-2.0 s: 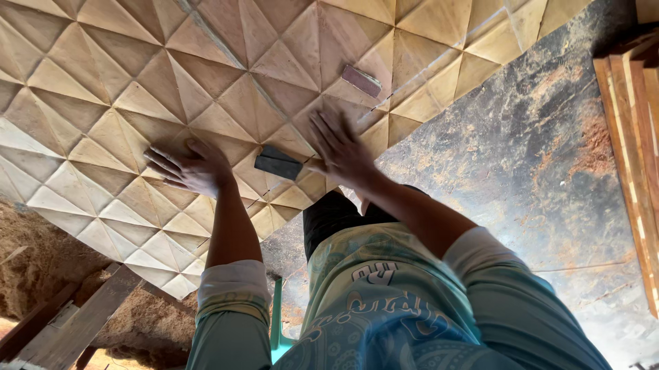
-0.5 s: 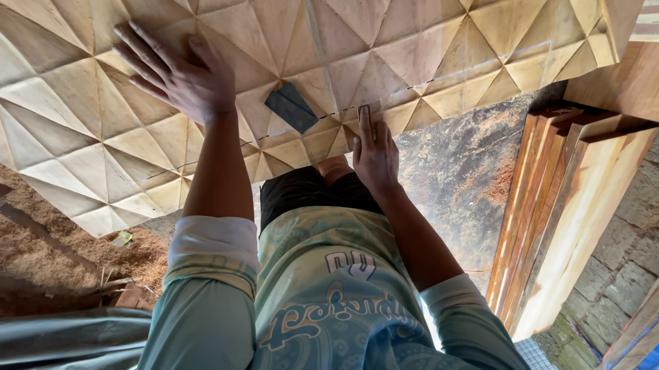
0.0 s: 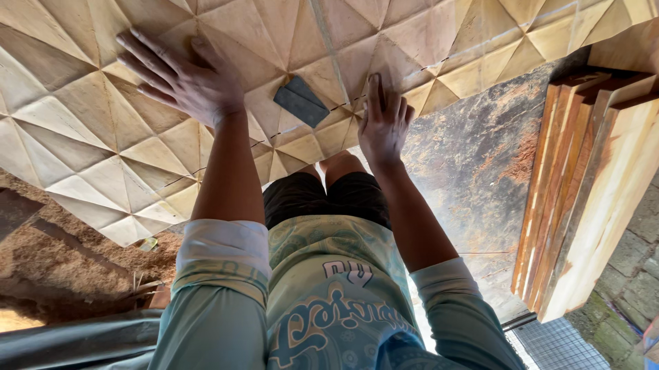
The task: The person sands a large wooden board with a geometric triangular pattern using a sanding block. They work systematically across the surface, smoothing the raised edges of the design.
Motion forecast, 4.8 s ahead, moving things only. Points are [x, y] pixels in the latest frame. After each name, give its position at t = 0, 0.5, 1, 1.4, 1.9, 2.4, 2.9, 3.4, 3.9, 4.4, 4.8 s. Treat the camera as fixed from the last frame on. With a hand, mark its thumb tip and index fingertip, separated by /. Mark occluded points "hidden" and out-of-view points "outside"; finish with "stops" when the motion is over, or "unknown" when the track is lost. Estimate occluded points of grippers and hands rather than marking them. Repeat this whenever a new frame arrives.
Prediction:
small reddish-brown sanding block: [375, 88] [376, 95] [379, 76] [375, 92] [378, 72] [382, 83] [384, 87] [381, 75] [382, 88] [384, 72] [382, 68]
right hand: [366, 111]/[374, 83] [369, 101]/[378, 70] [377, 105]/[377, 73] [375, 99]/[375, 68] [381, 100]/[377, 70] [385, 86]/[392, 74] [378, 78]/[391, 91] [374, 74]/[380, 88] [374, 73]/[380, 88] [374, 74]/[381, 89] [376, 73]/[381, 83]

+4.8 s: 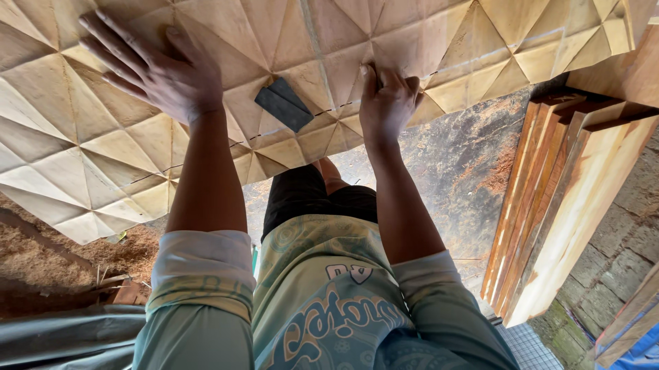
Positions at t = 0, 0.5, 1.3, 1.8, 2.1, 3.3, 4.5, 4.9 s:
small reddish-brown sanding block: [372, 76] [373, 104] [368, 76] [374, 88] [374, 103] [415, 96] [416, 58] [422, 38]
left hand: [168, 30]/[101, 18] [167, 29]/[101, 14] [163, 31]/[101, 19] [165, 25]/[102, 13] [168, 23]/[100, 9] [160, 21]/[97, 7] [158, 17]/[94, 5] [161, 14]/[93, 2]
right hand: [366, 81]/[370, 91] [368, 81]/[371, 89] [363, 79]/[367, 98] [365, 79]/[368, 100] [366, 83]/[370, 104] [406, 99]/[413, 89] [369, 74]/[418, 39] [373, 69]/[422, 34]

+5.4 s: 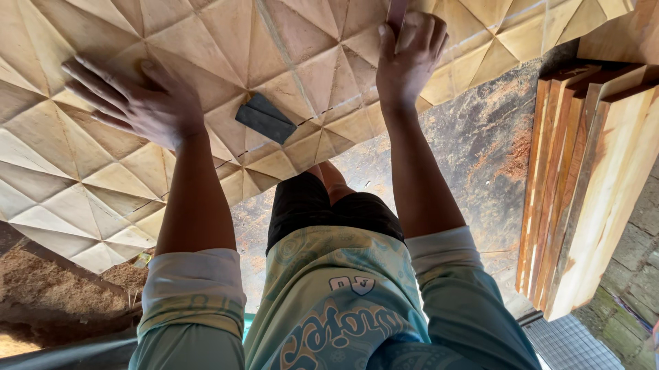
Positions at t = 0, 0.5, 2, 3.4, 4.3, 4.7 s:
small reddish-brown sanding block: [396, 15] [398, 50] [403, 58] [406, 66] [394, 36] [392, 49]
right hand: [398, 25]/[414, 26] [396, 46]/[409, 63] [405, 47]/[404, 62] [410, 39]/[408, 62] [400, 39]/[402, 52] [392, 38]/[396, 52]

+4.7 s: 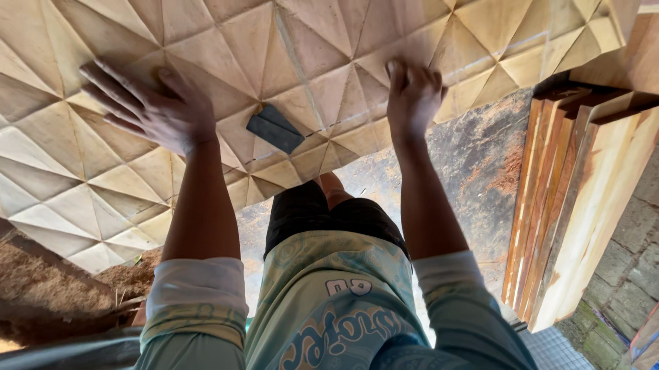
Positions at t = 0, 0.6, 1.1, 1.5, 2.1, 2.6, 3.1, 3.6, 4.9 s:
small reddish-brown sanding block: [395, 72] [392, 60] [402, 87] [406, 88] [400, 70] [412, 84] [406, 48] [402, 91] [348, 80]
left hand: [158, 67]/[96, 58] [161, 67]/[99, 58] [159, 64]/[96, 54] [158, 65]/[95, 59] [155, 65]/[96, 58] [156, 67]/[92, 58] [158, 65]/[93, 56] [156, 59]/[92, 53] [152, 56]/[87, 41]
right hand: [397, 62]/[399, 75] [396, 65]/[398, 78] [405, 63]/[405, 78] [402, 64]/[406, 89] [402, 59]/[405, 79] [412, 63]/[411, 82] [411, 56]/[407, 79] [411, 71]/[408, 91] [365, 78]/[366, 74]

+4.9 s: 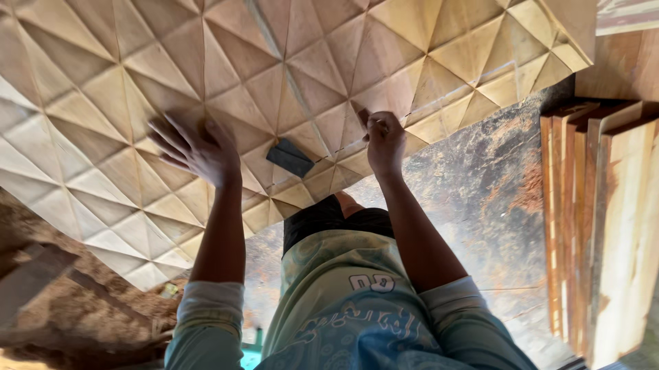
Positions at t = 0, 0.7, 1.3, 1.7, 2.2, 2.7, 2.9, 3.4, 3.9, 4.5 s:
small reddish-brown sanding block: [362, 115] [340, 64] [351, 18] [352, 2] [356, 64] [344, 72] [348, 71] [349, 74] [349, 80] [349, 80]
left hand: [206, 113]/[163, 107] [308, 7]/outside [308, 4]/outside [305, 3]/outside [304, 2]/outside outside outside [304, 1]/outside [303, 6]/outside [296, 7]/outside
right hand: [373, 112]/[374, 109] [311, 89]/[352, 53] [306, 55]/[359, 31] [329, 30]/[366, 4] [368, 71]/[369, 54] [350, 76]/[359, 58] [342, 76]/[361, 58] [332, 93]/[344, 68] [268, 210]/[263, 181] [279, 233]/[279, 205]

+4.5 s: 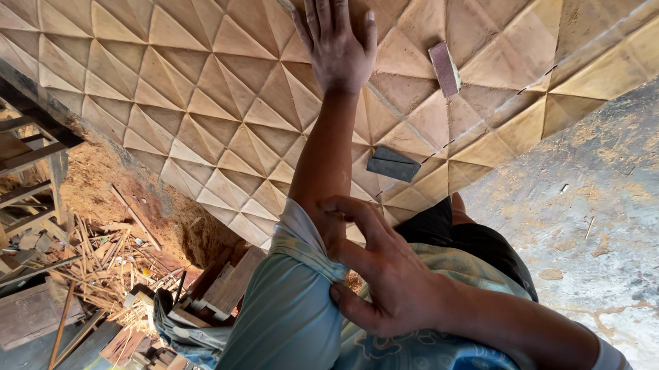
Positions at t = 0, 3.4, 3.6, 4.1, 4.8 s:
small reddish-brown sanding block: [444, 69] [444, 50] [439, 52] [443, 19] [443, 53]
right hand: [346, 293]/[339, 269] [408, 109]/[432, 60] [403, 99]/[435, 42] [394, 77]/[434, 20] [391, 84]/[434, 28]

